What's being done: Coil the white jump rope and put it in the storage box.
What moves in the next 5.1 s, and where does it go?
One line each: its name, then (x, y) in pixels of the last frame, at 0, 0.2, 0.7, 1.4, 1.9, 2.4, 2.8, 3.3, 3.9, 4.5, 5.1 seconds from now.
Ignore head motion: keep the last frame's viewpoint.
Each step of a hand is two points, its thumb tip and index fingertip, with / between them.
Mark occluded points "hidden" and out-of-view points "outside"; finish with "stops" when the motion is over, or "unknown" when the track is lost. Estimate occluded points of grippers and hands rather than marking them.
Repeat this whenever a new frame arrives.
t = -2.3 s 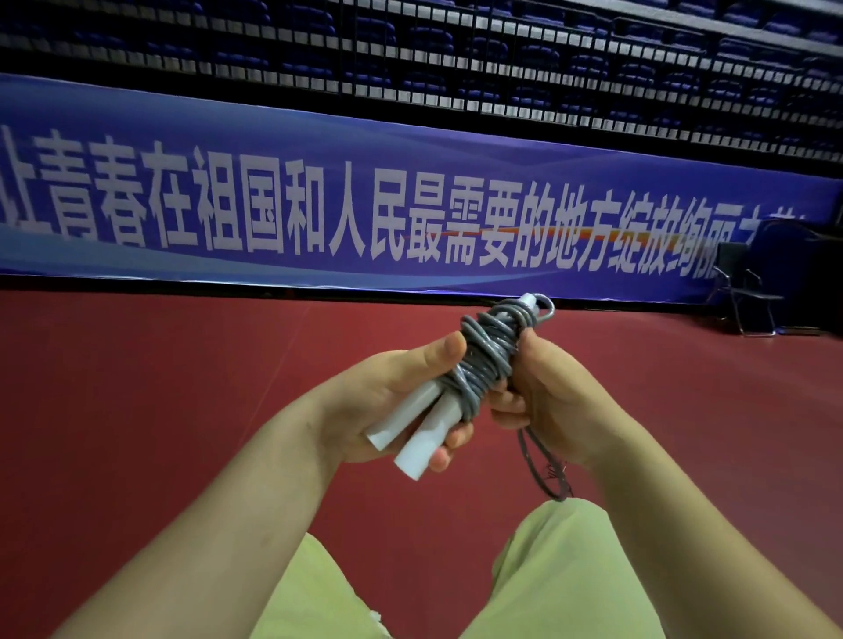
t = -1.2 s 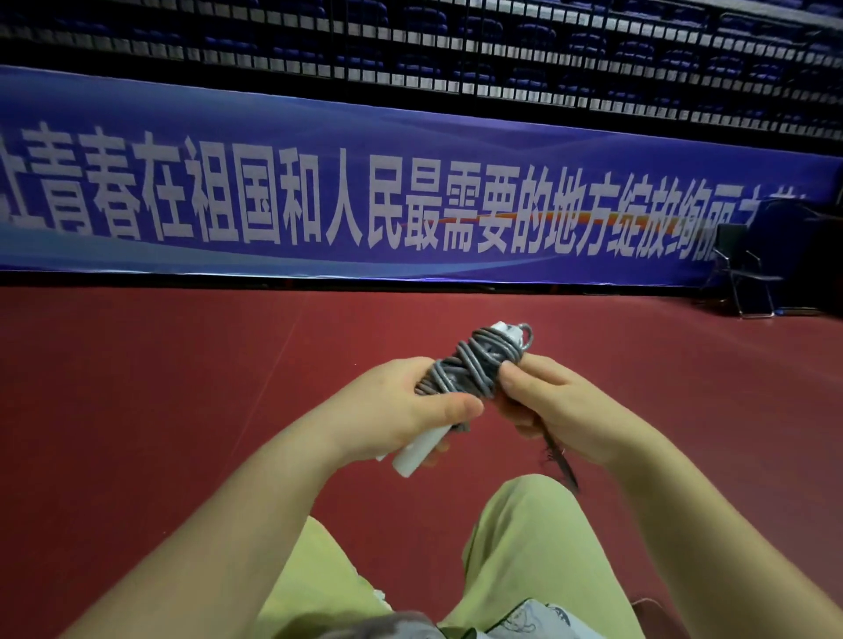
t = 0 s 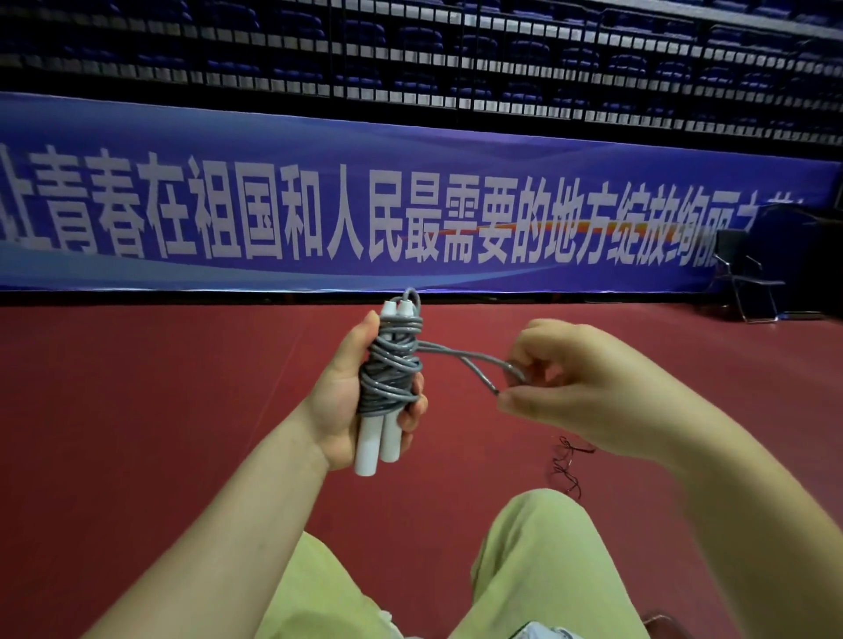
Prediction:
white-handled jump rope with gray cord: (391, 373) (409, 383) (470, 390) (475, 425) (439, 402) (448, 377) (450, 389) (456, 398) (454, 419) (452, 399) (468, 391)
left hand: (383, 316)/(424, 391) (412, 329)/(444, 403) (468, 347)/(503, 354) (519, 394)/(517, 385) (480, 396)/(462, 382) (470, 398)/(441, 367) (467, 412)/(454, 367) (478, 424)/(474, 369) (480, 447)/(484, 386) (482, 426)/(476, 365) (511, 423)/(490, 362)
right hand: (482, 394)/(517, 389) (470, 392)/(485, 386) (568, 298)/(547, 320) (539, 306)/(527, 305) (478, 335)/(485, 341) (457, 355)/(481, 364) (458, 366)/(470, 348) (465, 365)/(477, 376) (469, 394)/(480, 396) (483, 359)/(481, 378) (511, 320)/(496, 356)

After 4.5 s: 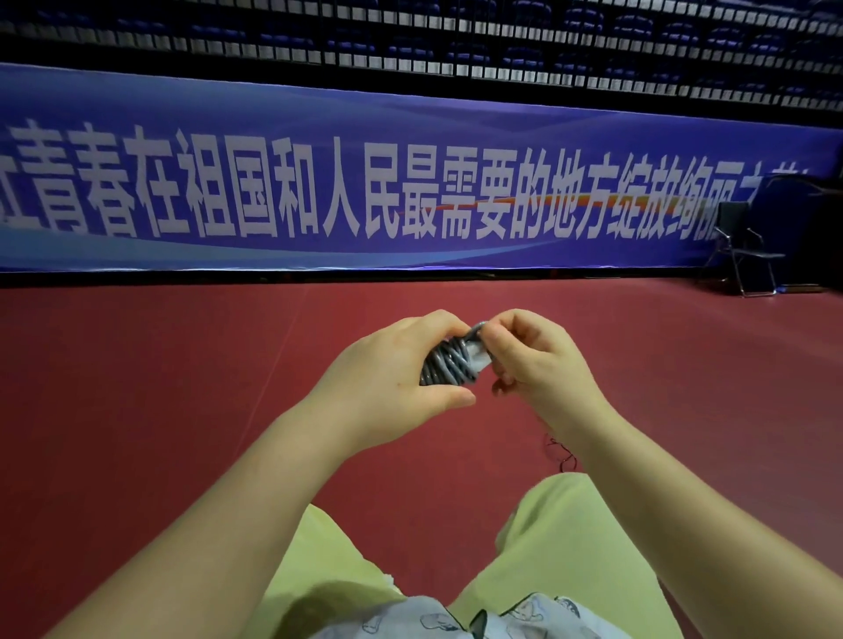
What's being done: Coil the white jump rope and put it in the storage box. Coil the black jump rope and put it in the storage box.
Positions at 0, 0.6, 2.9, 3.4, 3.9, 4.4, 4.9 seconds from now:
white-handled jump rope with gray cord: (448, 364) (463, 353) (697, 462) outside outside (671, 579) hidden
black jump rope: (560, 455) (560, 455) (560, 455) (560, 455) (560, 455) (560, 455) (558, 512)
left hand: (479, 391)/(473, 332) (507, 386)/(486, 326) (698, 442)/(685, 462) (692, 570)/(678, 582) (646, 572)/(633, 586) (582, 488)/(581, 496) (528, 500)/(523, 514)
right hand: (480, 325)/(478, 345) (508, 283)/(492, 320) (694, 472)/(671, 463) outside outside (611, 513)/(602, 524) (551, 534)/(565, 539)

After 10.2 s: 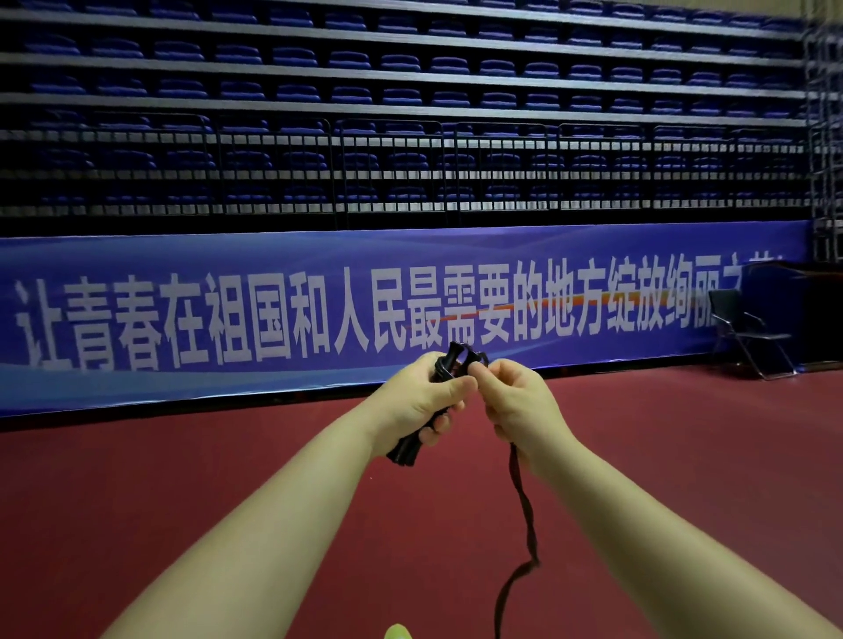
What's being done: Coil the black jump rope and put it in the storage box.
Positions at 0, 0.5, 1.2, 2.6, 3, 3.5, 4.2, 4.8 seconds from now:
black jump rope: (445, 389) (452, 374) (472, 417) (449, 392) (451, 375) (459, 371) (472, 380) (477, 359)
left hand: (481, 377)/(469, 371) (471, 368)/(465, 362) (479, 424)/(457, 431) (463, 365)/(464, 398) (488, 359)/(474, 384) (466, 357)/(453, 396) (493, 380)/(493, 415) (476, 333)/(470, 391)
right hand: (468, 362)/(483, 388) (475, 361)/(480, 417) (503, 373)/(502, 375) (487, 369)/(459, 389) (474, 339)/(481, 378) (480, 350)/(472, 388) (492, 327)/(490, 360) (498, 327)/(488, 388)

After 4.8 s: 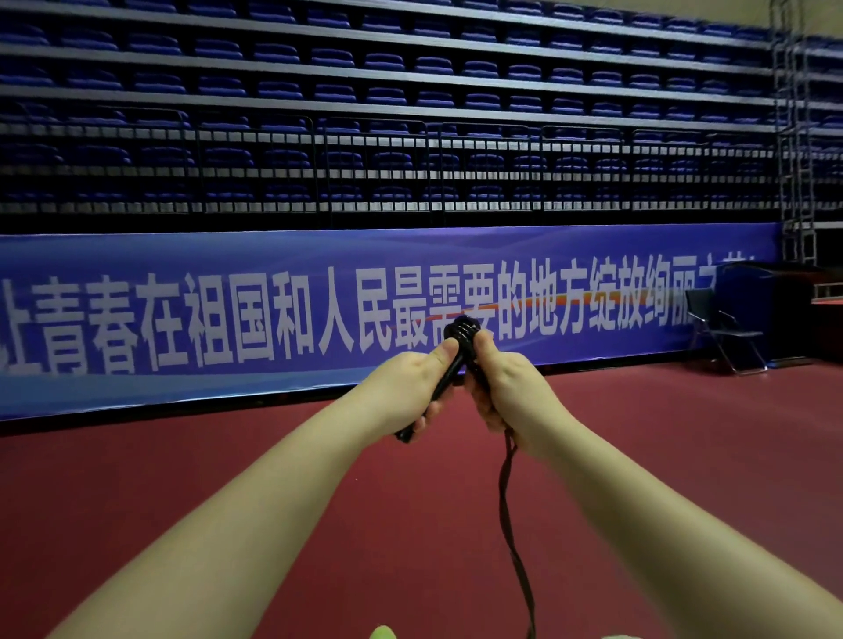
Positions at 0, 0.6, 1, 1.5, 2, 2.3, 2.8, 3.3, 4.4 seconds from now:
black jump rope: (457, 358) (466, 375) (465, 376) (459, 358) (479, 376) (489, 392) (477, 395) (455, 379) (489, 395)
left hand: (456, 332)/(450, 390) (484, 421)/(460, 409) (443, 351)/(473, 423) (436, 340)/(439, 406) (475, 374)/(453, 401) (459, 358)/(500, 433) (453, 369)/(488, 450) (441, 366)/(445, 423) (496, 425)/(472, 447)
right hand: (477, 326)/(469, 387) (469, 327)/(475, 380) (483, 339)/(472, 392) (470, 340)/(474, 393) (486, 334)/(493, 384) (495, 336)/(474, 369) (513, 345)/(469, 389) (482, 342)/(476, 413) (477, 353)/(486, 381)

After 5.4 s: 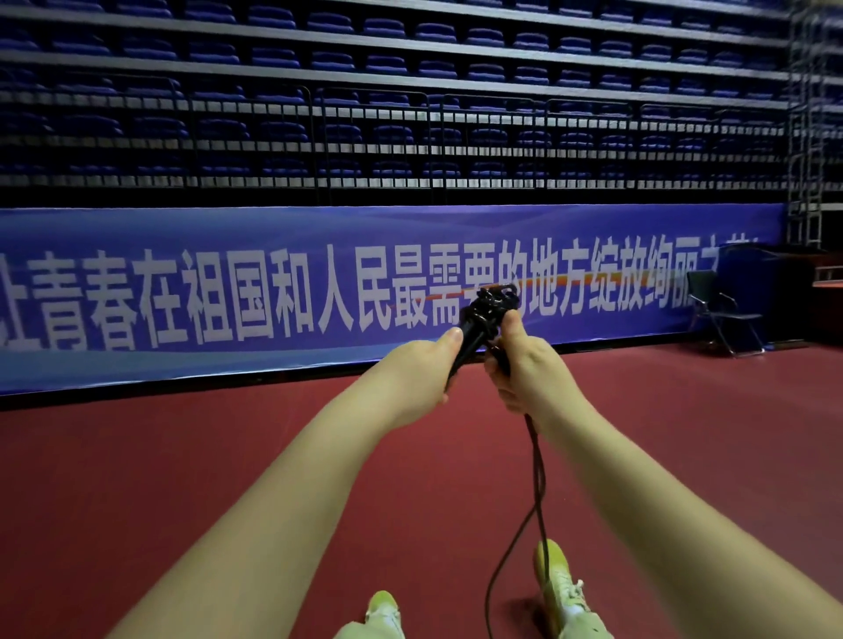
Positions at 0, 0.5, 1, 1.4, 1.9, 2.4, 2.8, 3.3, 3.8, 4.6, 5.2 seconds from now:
black jump rope: (482, 324) (495, 342) (484, 345) (476, 337) (483, 349) (451, 348) (438, 293) (453, 276) (481, 270) (479, 270) (488, 308)
left hand: (455, 331)/(452, 384) (488, 352)/(459, 371) (462, 349)/(510, 388) (437, 332)/(472, 377) (444, 359)/(467, 396) (436, 375)/(431, 381) (409, 316)/(470, 350) (429, 277)/(440, 328) (471, 277)/(444, 298) (451, 265)/(469, 334) (469, 323)/(436, 362)
right hand: (505, 307)/(491, 369) (498, 312)/(502, 364) (518, 308)/(474, 364) (500, 306)/(493, 375) (482, 323)/(483, 385) (449, 330)/(444, 370) (445, 263)/(416, 304) (470, 265)/(469, 319) (495, 240)/(475, 298) (503, 237)/(488, 303) (473, 275)/(490, 338)

